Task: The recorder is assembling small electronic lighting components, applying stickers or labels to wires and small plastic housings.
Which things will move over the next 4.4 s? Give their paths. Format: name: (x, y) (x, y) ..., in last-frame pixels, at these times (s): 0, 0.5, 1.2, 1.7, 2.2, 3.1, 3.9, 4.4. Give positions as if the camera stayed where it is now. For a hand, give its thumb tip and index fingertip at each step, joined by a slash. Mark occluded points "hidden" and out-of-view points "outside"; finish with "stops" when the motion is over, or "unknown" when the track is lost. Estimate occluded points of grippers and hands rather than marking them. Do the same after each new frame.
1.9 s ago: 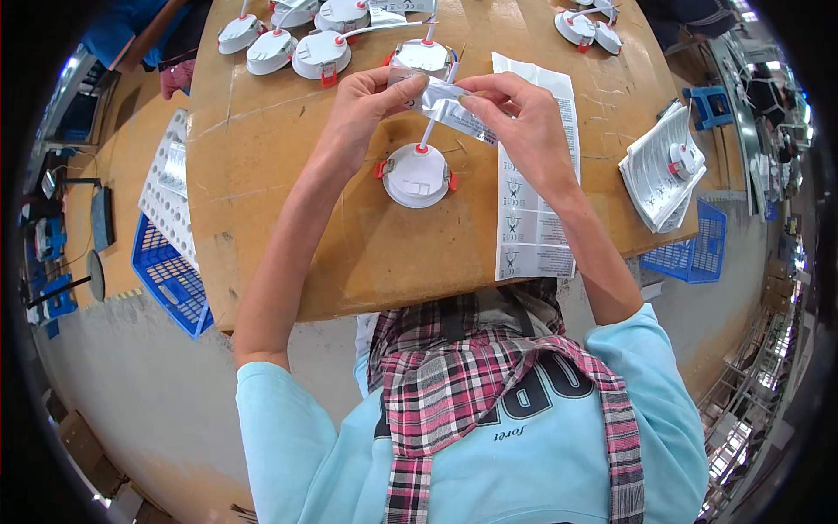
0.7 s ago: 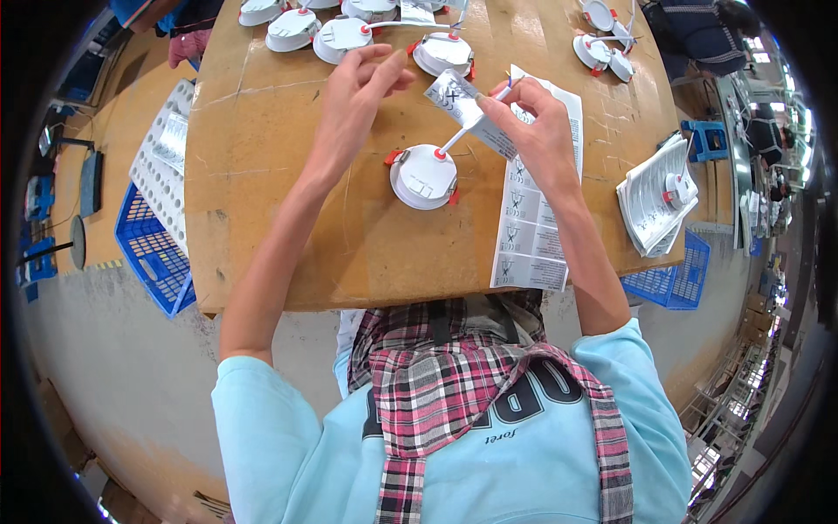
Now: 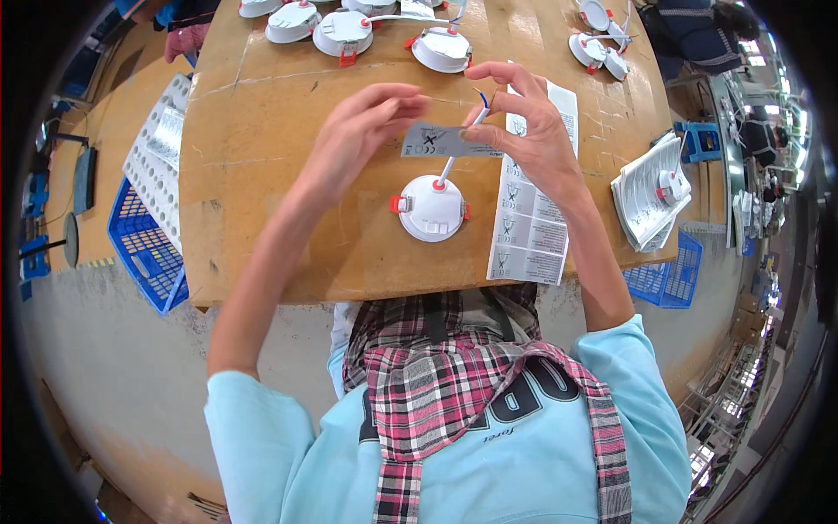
white round downlight with red clips and cable: (431, 208) (437, 210) (445, 199) (452, 197) (451, 196) (454, 195) (452, 180) (452, 180)
silver printed sticker label: (452, 140) (449, 153) (457, 129) (465, 118) (467, 117) (469, 115) (467, 108) (465, 107)
left hand: (396, 96)/(415, 94) (475, 77)/(495, 128) (466, 106)/(461, 116) (453, 104)/(460, 109) (455, 107)/(461, 110) (455, 99)/(463, 100) (451, 96)/(458, 94) (452, 93)/(461, 93)
right hand: (465, 137)/(474, 128) (472, 148)/(478, 134) (484, 135)/(488, 124) (489, 120)/(497, 121) (491, 114)/(494, 114) (494, 116)/(495, 113) (486, 95)/(497, 66) (470, 101)/(479, 88)

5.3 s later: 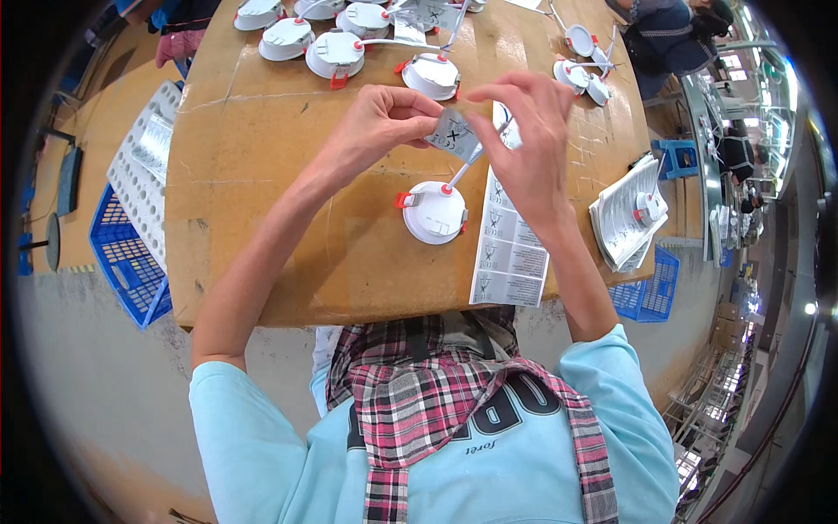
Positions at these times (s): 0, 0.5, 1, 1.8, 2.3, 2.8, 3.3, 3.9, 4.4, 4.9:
white round downlight with red clips and cable: (433, 212) (433, 212) (433, 212) (458, 212) (455, 207) (448, 202) stops
silver printed sticker label: (453, 134) (465, 141) (459, 139) (443, 158) (449, 135) (453, 127) stops
left hand: (440, 125)/(445, 123) (457, 143)/(452, 143) (431, 118)/(431, 124) (426, 113)/(426, 119) (430, 113)/(429, 118) stops
right hand: (465, 124)/(477, 107) (468, 146)/(478, 154) (489, 167)/(490, 174) (472, 154)/(461, 124) (471, 128)/(478, 123) (476, 119)/(484, 120) (473, 120)/(485, 122) (462, 118)/(459, 122) (463, 119)/(463, 123) (463, 117)/(467, 124)

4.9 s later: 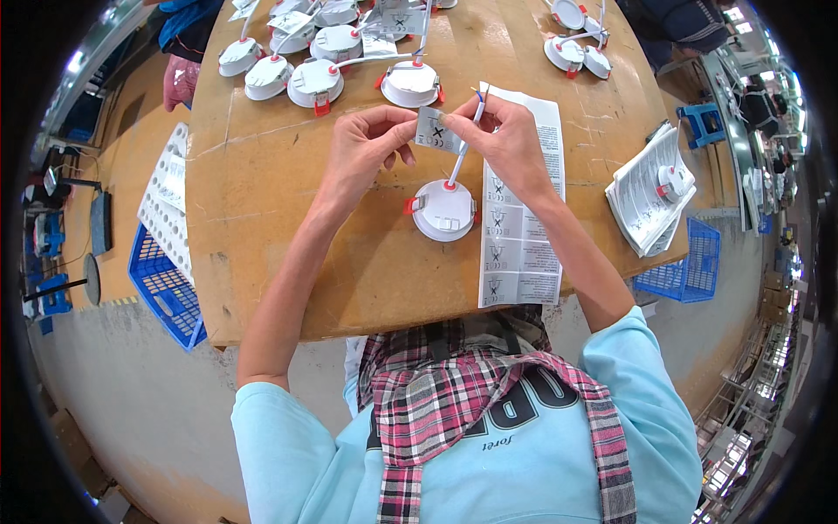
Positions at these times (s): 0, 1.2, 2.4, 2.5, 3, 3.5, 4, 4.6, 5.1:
silver printed sticker label: (439, 131) (431, 130) (446, 133) (443, 134) (446, 148) (428, 141) (431, 132) stops
right hand: (447, 120)/(455, 126) (430, 126)/(441, 126) (464, 146)/(471, 152) (475, 151)/(479, 160) (505, 157)/(491, 143) (453, 158)/(439, 133) (447, 123)/(458, 119) stops

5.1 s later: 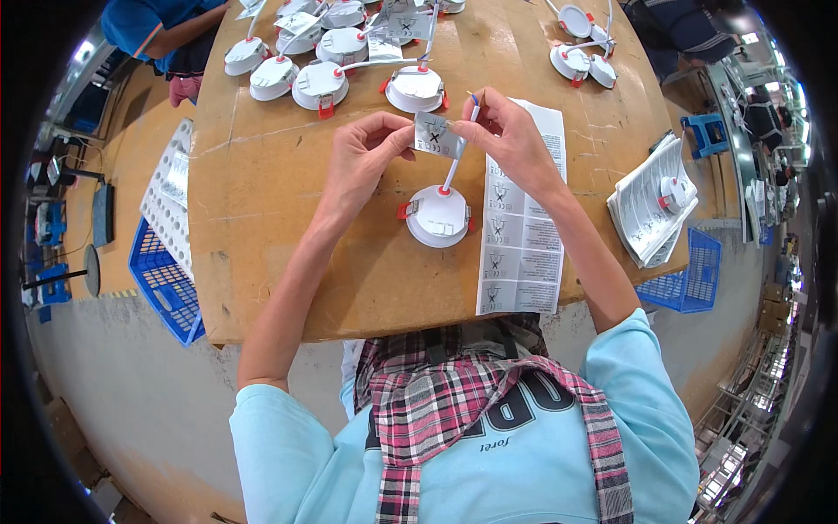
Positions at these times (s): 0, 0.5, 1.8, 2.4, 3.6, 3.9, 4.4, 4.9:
white round downlight with red clips and cable: (437, 216) (440, 216) (438, 211) (438, 212) (440, 207) (436, 204) (421, 193) (374, 166)
silver printed sticker label: (437, 135) (438, 137) (435, 131) (432, 133) (437, 128) (433, 122) (427, 114) (367, 89)
left hand: (415, 129)/(419, 133) (416, 128)/(420, 132) (417, 128)/(422, 132) (406, 124)/(423, 125) (421, 113)/(425, 116) (422, 140)/(422, 125) (405, 120)/(408, 118) (385, 193)/(356, 140)
right hand: (453, 126)/(468, 124) (451, 127)/(467, 127) (432, 132)/(438, 135) (430, 131)/(441, 136) (451, 123)/(448, 131) (445, 136)/(446, 142) (446, 124)/(435, 135) (476, 96)/(460, 105)

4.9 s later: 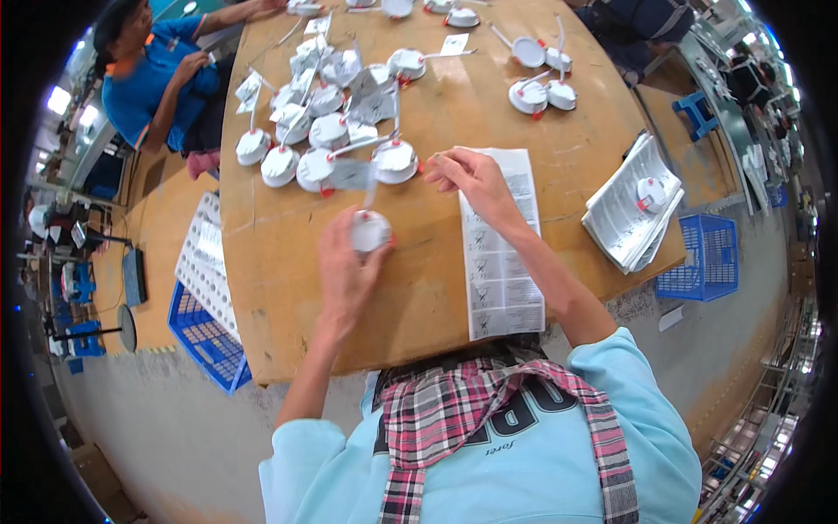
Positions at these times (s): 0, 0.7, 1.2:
white round downlight with red clips and cable: (369, 232) (297, 230) (297, 230)
silver printed sticker label: (350, 174) (263, 181) (263, 181)
white round downlight with red clips and cable: (528, 96) (505, 102) (453, 265)
left hand: (384, 250)/(352, 211) (440, 227)/(426, 188) (463, 278)/(467, 233)
right hand: (440, 156)/(432, 165) (516, 85)/(512, 92) (483, 166)/(473, 180)

